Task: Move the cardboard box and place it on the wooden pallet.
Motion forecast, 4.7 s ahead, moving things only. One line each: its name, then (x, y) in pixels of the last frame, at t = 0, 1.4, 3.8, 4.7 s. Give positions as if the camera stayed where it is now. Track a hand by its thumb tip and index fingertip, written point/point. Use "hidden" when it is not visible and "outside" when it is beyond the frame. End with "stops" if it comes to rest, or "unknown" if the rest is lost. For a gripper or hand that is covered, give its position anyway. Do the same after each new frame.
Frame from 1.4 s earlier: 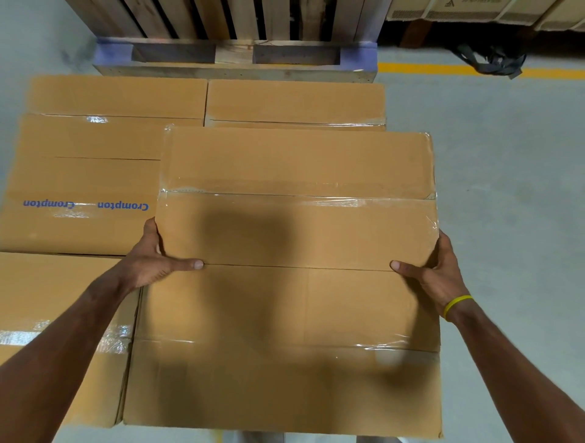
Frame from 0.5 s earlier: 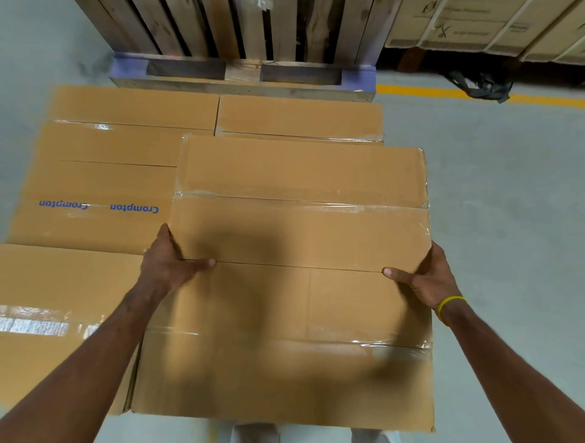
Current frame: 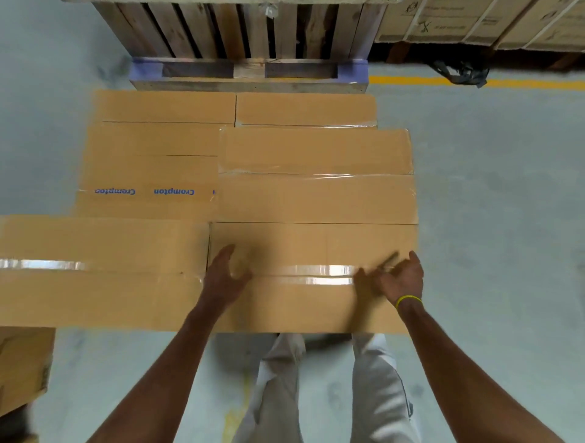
left hand: (256, 271)/(232, 248) outside unknown
right hand: (367, 268)/(409, 257) outside unknown

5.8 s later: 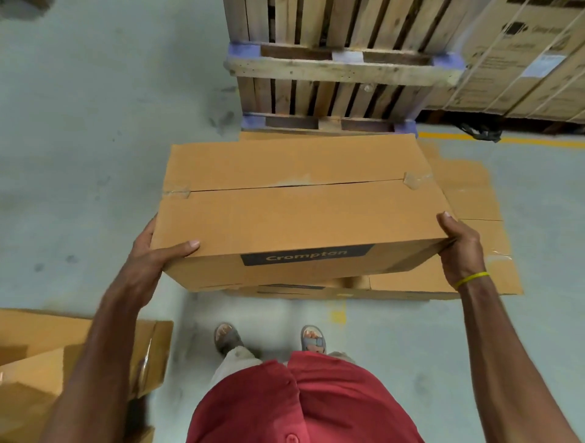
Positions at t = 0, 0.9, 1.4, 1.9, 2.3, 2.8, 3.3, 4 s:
Crompton cardboard box with taped ends: (302, 210) (292, 134) (272, 87) hidden hidden hidden hidden hidden
left hand: (196, 245)/(186, 213) (190, 146)/(191, 120) (211, 111)/(202, 83) unknown
right hand: (443, 214)/(436, 207) (420, 178)/(408, 178) (380, 107)/(381, 102) unknown

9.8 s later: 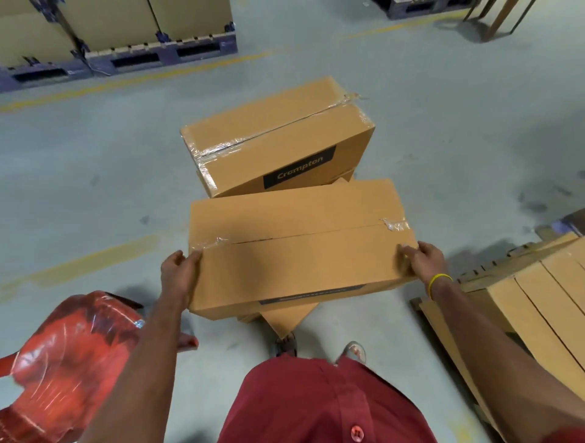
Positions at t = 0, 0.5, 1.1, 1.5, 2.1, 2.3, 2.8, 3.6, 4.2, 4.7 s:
Crompton cardboard box: (302, 247) (309, 252) outside outside outside outside outside outside outside outside
left hand: (200, 247)/(186, 252) (239, 249)/(228, 249) (517, 260)/(512, 250) outside outside outside outside outside outside outside
right hand: (402, 244)/(405, 247) (432, 253)/(431, 257) outside outside outside outside outside unknown

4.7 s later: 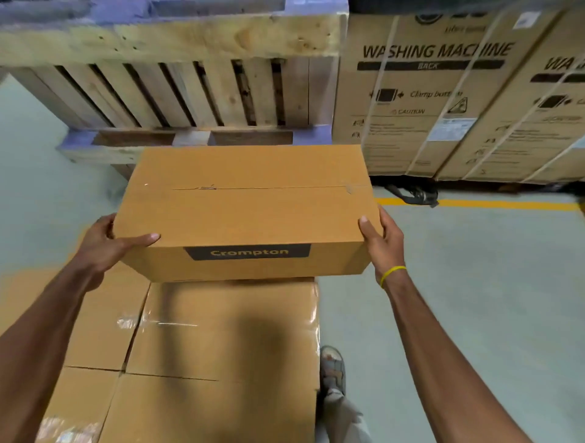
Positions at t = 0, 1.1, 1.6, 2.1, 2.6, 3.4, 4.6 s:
Crompton cardboard box: (249, 210) (252, 244) (251, 244) (252, 244) (246, 230) stops
left hand: (158, 237)/(140, 215) (184, 271)/(169, 253) (190, 272)/(167, 252) (189, 273)/(161, 258) (160, 333)/(137, 311) outside outside
right hand: (361, 218)/(365, 204) (306, 270)/(314, 253) (297, 274)/(308, 252) (296, 275)/(307, 263) (255, 317)/(275, 292) outside outside

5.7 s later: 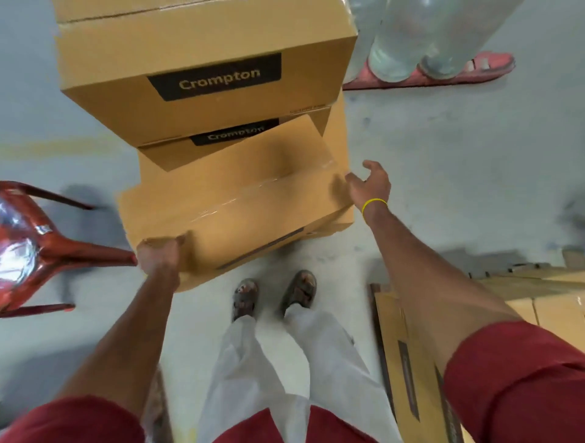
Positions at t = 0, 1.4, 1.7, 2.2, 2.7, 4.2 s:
Crompton cardboard box with taped seam: (239, 203) (330, 299) (386, 387) outside outside outside
left hand: (189, 228)/(157, 237) (250, 262)/(226, 246) (377, 371)/(346, 318) outside outside outside
right hand: (346, 172)/(362, 165) outside outside outside outside outside

